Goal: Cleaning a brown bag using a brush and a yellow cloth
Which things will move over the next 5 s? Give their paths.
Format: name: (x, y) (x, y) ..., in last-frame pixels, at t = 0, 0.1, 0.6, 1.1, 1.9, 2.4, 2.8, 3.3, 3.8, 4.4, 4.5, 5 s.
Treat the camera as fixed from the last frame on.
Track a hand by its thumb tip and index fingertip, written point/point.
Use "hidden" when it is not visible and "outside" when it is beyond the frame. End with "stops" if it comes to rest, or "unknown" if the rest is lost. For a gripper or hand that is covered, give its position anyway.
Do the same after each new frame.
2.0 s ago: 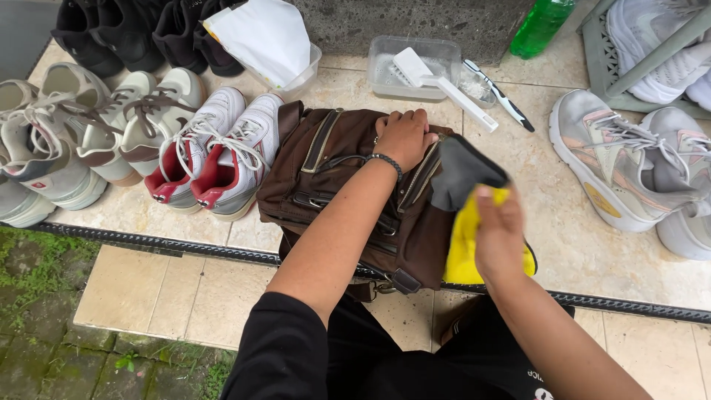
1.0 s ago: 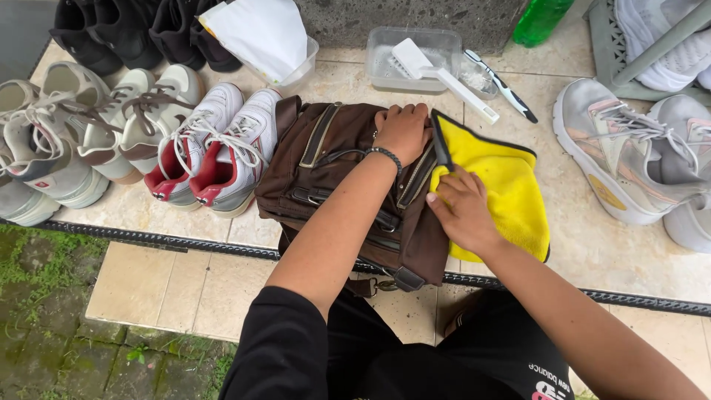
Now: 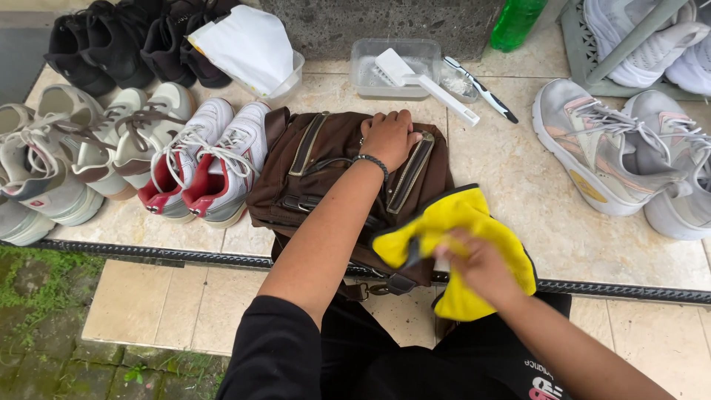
yellow and grey cloth: (461, 247) (476, 229) (475, 170) (473, 184) (465, 201) (519, 231) (501, 205) (499, 223) (496, 206) (475, 217) (473, 213) (475, 210)
left hand: (417, 133)/(408, 132) (417, 133)/(407, 133) (412, 134)/(407, 132) (417, 134)/(406, 132) (414, 129)/(403, 128) (445, 183)/(403, 149) (374, 147)/(375, 153) (434, 231)/(420, 202) (391, 189)/(390, 193) (389, 190)/(392, 197) (390, 190)/(393, 198) (394, 193)/(395, 198)
right hand: (440, 253)/(433, 251) (498, 190)/(495, 192) (432, 163)/(438, 150) (422, 190)/(424, 184) (409, 202)/(414, 190) (564, 193)/(556, 192) (477, 170)/(469, 170) (484, 195)/(472, 204) (473, 176)/(465, 176) (458, 161)/(453, 165) (405, 199)/(413, 173) (479, 155)/(482, 159)

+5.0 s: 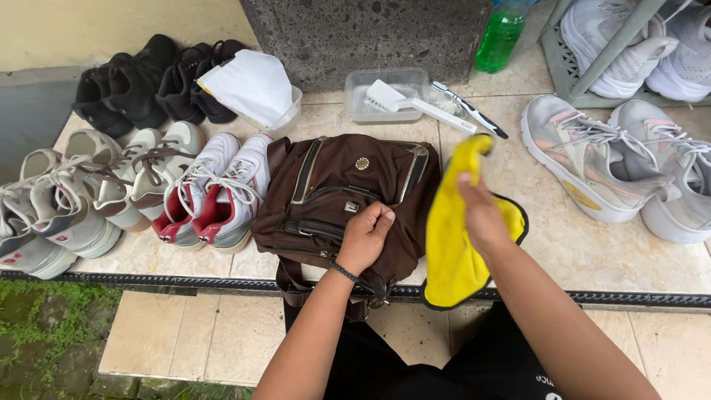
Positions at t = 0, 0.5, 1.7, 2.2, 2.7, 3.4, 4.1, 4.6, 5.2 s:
yellow and grey cloth: (467, 228) (473, 258) (449, 276) (476, 250) (449, 241) (444, 261) (459, 266) (442, 293) (447, 275)
left hand: (390, 215)/(391, 220) (389, 216)/(391, 222) (397, 242)/(393, 237) (376, 288)/(376, 268) (341, 254)/(356, 248) (347, 267)/(358, 256) (353, 271)/(366, 267) (367, 271)/(377, 269) (389, 275)/(398, 268)
right hand: (464, 175)/(471, 178) (497, 215)/(478, 209) (419, 280)/(407, 262) (498, 238)/(489, 222) (440, 226)/(444, 215) (431, 257)/(435, 237) (460, 234)/(469, 224) (457, 275)/(451, 266) (443, 299)/(442, 277)

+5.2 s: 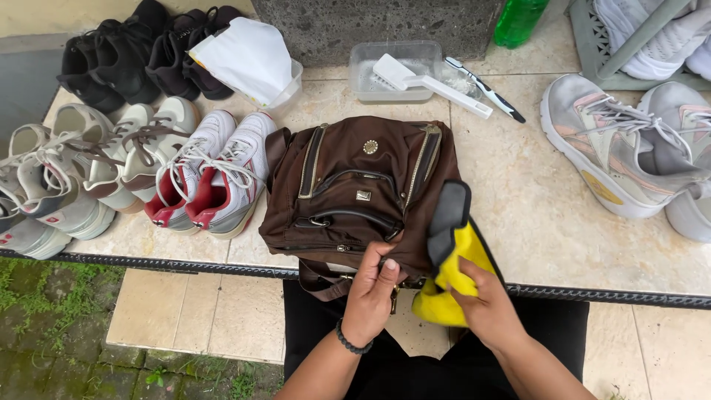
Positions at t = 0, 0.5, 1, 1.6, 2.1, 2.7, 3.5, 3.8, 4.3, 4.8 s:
brown bag: (360, 197) (369, 205) (368, 206) (369, 209) (367, 212) (368, 214) (367, 217) (367, 220) (370, 217) (386, 214)
yellow and grey cloth: (453, 261) (510, 231) (479, 211) (499, 204) (432, 164) (419, 156) (411, 174) (422, 173) (438, 174) (465, 172)
left hand: (392, 261)/(403, 254) (442, 244)/(439, 233) (436, 222)/(393, 176) (367, 203)/(370, 188) (363, 210)/(370, 205) (370, 223)/(378, 225) (374, 225)/(375, 233) (375, 225)/(377, 227) (376, 220)/(380, 217) (394, 220)/(397, 216)
right hand: (448, 285)/(448, 263) (517, 197)/(529, 172) (424, 170)/(431, 146) (519, 158)/(507, 160) (364, 179)/(362, 162) (348, 129)/(351, 127) (348, 201)/(345, 195) (413, 192)/(384, 195) (407, 240)/(398, 204) (455, 209)/(453, 191)

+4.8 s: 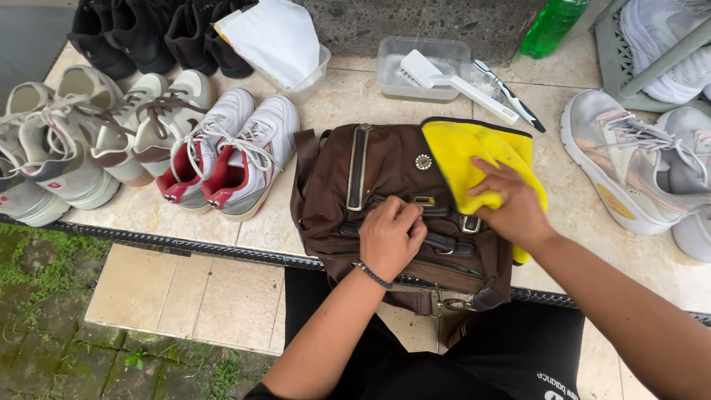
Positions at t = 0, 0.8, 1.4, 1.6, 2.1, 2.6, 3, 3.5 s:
brown bag: (405, 211) (408, 207) (403, 203) (405, 207) (416, 204) (411, 202) (415, 200) (409, 203)
yellow and grey cloth: (484, 176) (485, 180) (457, 194) (464, 190) (623, 190) (471, 197) (463, 203) (457, 207)
left hand: (414, 218)/(417, 214) (414, 194)/(420, 185) (398, 157)/(398, 155) (403, 159)/(399, 158) (437, 147)/(426, 146) (423, 145)/(416, 136) (416, 150)/(411, 141) (373, 146)/(382, 127)
right hand: (471, 212)/(471, 194) (453, 221)/(447, 208) (409, 231)/(393, 208) (451, 226)/(435, 208) (682, 189)/(661, 158) (406, 218)/(402, 199) (398, 220)/(400, 198) (398, 239)/(406, 237)

